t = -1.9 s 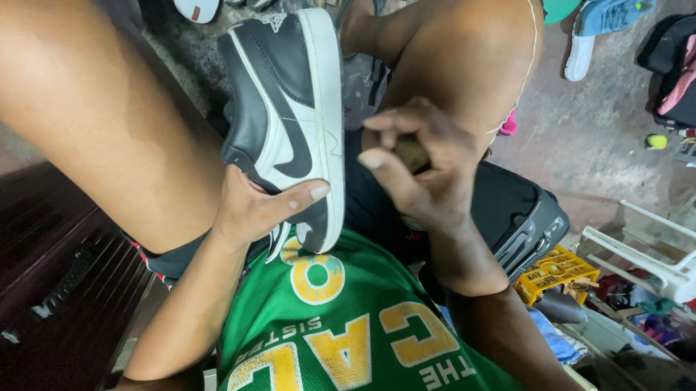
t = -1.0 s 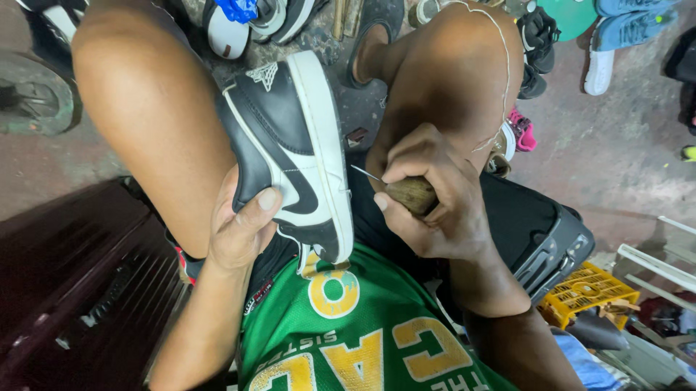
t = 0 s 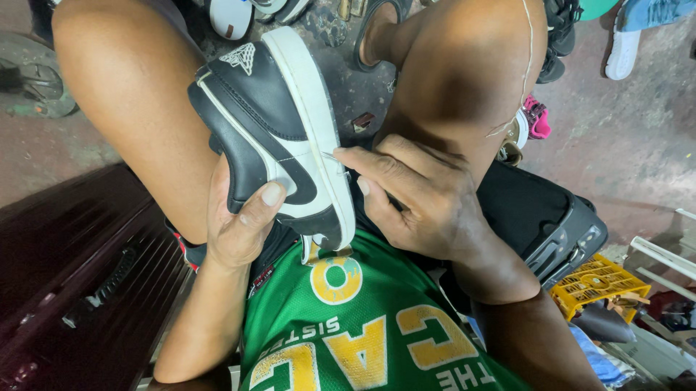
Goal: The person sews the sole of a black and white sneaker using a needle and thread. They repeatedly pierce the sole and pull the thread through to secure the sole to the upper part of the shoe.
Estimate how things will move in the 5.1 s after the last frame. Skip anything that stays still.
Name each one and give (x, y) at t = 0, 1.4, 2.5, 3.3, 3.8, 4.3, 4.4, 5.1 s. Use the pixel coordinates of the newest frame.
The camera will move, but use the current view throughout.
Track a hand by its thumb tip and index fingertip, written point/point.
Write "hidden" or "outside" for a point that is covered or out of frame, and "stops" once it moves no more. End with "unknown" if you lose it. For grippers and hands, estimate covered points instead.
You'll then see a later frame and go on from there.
black and white sneaker: (278, 139) (294, 147) (286, 142) (271, 143) (256, 131) (253, 99) (265, 104) (223, 84)
wooden-handled sewing awl: (389, 189) (374, 175) (378, 176) (363, 144) (351, 133) (364, 94) (374, 103) (325, 75)
left hand: (273, 190)/(268, 125) (303, 172)/(311, 133) (304, 185)/(297, 141) (279, 175)/(288, 131) (265, 169)/(267, 121) (261, 138)/(268, 92) (275, 148)/(286, 98) (237, 123)/(243, 73)
right hand: (368, 176)/(345, 146) (355, 152)/(353, 172) (362, 156)/(341, 136) (338, 150)/(350, 155) (320, 142)/(331, 147) (328, 98)/(345, 103) (335, 93)/(337, 109) (278, 93)/(285, 19)

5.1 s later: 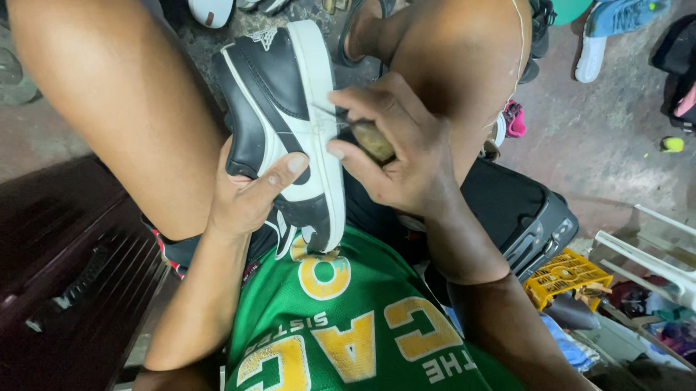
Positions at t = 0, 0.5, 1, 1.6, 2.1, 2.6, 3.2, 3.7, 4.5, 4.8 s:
black and white sneaker: (286, 133) (288, 135) (307, 139) (288, 149) (305, 155) (304, 152) (313, 142) (308, 133) (310, 130) (313, 128)
wooden-handled sewing awl: (369, 138) (381, 144) (393, 155) (383, 148) (407, 143) (500, 184) (416, 179) (418, 172) hidden hidden
white stitching thread: hidden hidden hidden (349, 134) (369, 122) (373, 161) hidden hidden hidden hidden
left hand: (297, 161)/(298, 123) (302, 165)/(299, 127) (317, 165)/(318, 140) (290, 188)/(295, 138) (298, 204)/(308, 152) (280, 191)/(297, 139) (300, 180)/(305, 115) (304, 172)/(302, 104) (309, 170)/(312, 106) (321, 171)/(324, 131)
right hand: (335, 147)/(346, 104) (348, 142)/(356, 134) (384, 150)/(389, 152) (351, 155)/(359, 123) (376, 132)/(388, 131) (499, 168)/(488, 173) (385, 155)/(375, 134) (391, 149)/(376, 125) (396, 154)/(375, 124) (400, 163)/(387, 132)

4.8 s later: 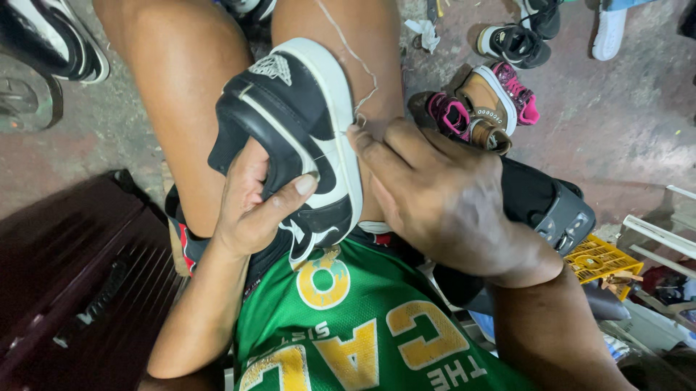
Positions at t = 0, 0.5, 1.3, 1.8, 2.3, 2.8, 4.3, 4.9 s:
black and white sneaker: (291, 139) (283, 144) (282, 158) (289, 156) (288, 153) (286, 155) (297, 162) (302, 162)
wooden-handled sewing awl: hidden (381, 124) (465, 124) (379, 177) (408, 143) (380, 179) (401, 127) (428, 114)
white stitching thread: hidden (332, 151) (400, 103) hidden hidden hidden (343, 163) (381, 98)
left hand: (303, 183)/(304, 140) (262, 179)/(279, 121) (281, 181)/(284, 137) (289, 183)/(296, 147) (271, 188)/(289, 131) (260, 167)/(284, 127) (271, 157)/(300, 128) (278, 157)/(300, 115)
right hand: (382, 171)/(365, 140) (351, 146)/(349, 144) (518, 55)/(477, 104) (334, 177)/(349, 148) (385, 148)/(390, 130) (364, 162)/(349, 144) (370, 150)/(376, 143) (447, 84)/(423, 93)

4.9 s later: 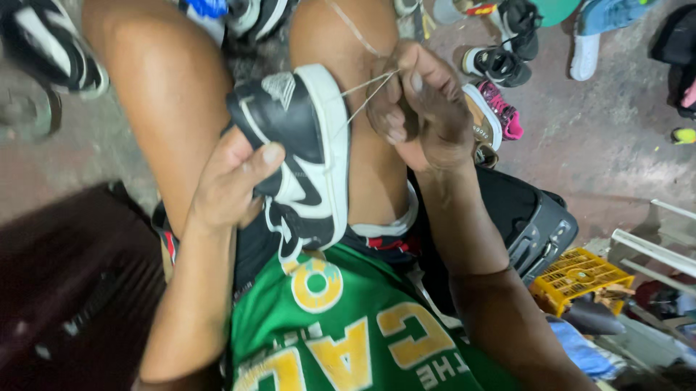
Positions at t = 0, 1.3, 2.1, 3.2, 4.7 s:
black and white sneaker: (298, 154) outside (126, 76) (176, 53) (215, 45)
wooden-handled sewing awl: (408, 109) hidden (271, 1) (275, 18) outside
white stitching thread: (368, 96) hidden outside outside (305, 4)
left hand: (277, 148)/(297, 113) outside (131, 107)/(142, 61) (205, 97)/(205, 76) (234, 92)/(235, 68)

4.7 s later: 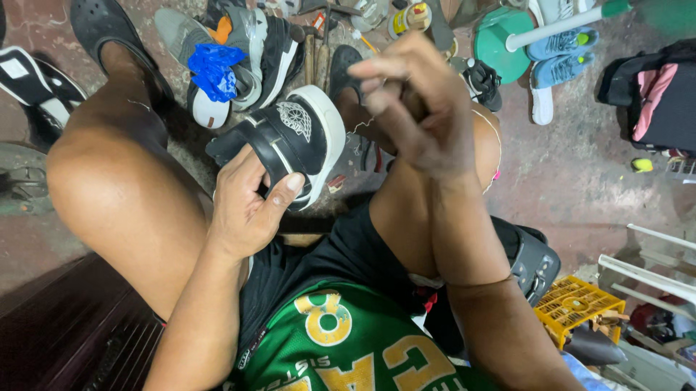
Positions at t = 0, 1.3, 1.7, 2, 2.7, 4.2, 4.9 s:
black and white sneaker: (285, 143) (245, 156) (243, 157) (221, 150) (232, 121) (193, 141) (195, 147)
wooden-handled sewing awl: (411, 103) (305, 153) (307, 147) (370, 133) (365, 133) (305, 155) (331, 120)
white stitching thread: (364, 122) (288, 139) (295, 137) (325, 146) (332, 126) (298, 151) (295, 137)
left hand: (300, 177)/(297, 158) (210, 141)/(226, 118) (216, 144)/(229, 122) (188, 138)/(203, 112) (250, 159)/(264, 140) (185, 184)/(189, 131) (178, 176)/(183, 129)
right hand: (368, 100)/(363, 82) (282, 147)/(285, 137) (286, 143)/(292, 140) (354, 76)/(346, 95) (337, 129)/(331, 124) (281, 175)/(262, 106) (319, 112)/(315, 113)

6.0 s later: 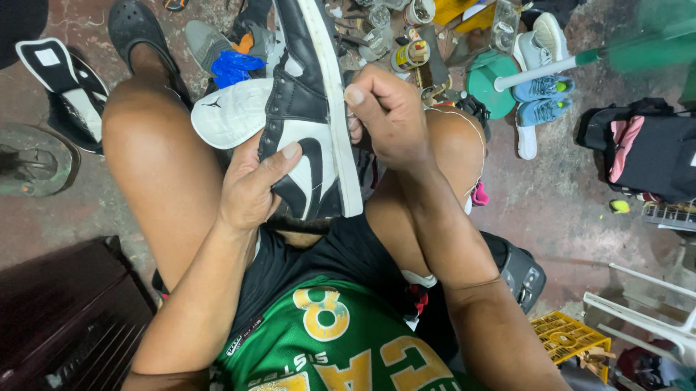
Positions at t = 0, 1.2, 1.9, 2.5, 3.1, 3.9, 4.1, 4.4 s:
black and white sneaker: (304, 119) (363, 212) (368, 246) (332, 279) (316, 300) (308, 255) (298, 254) (297, 253)
wooden-handled sewing awl: (375, 106) hidden hidden (401, 220) (458, 259) (398, 253) (371, 253) (358, 258)
white stitching thread: hidden (406, 143) (391, 193) (388, 207) (385, 257) (333, 220) stops
left hand: (293, 149)/(308, 122) (401, 321)/(364, 247) (371, 316)/(337, 327) (304, 237)/(292, 213) (276, 206)/(311, 197) (270, 171)/(290, 175) (258, 170)/(280, 175) (260, 168)/(281, 174)
right hand: (354, 89)/(356, 108) (442, 186)/(444, 133) (464, 240)/(428, 183) (393, 246)/(366, 190) (431, 250)/(422, 238) (376, 248)/(365, 236) (357, 254)/(340, 238) (349, 260)/(334, 243)

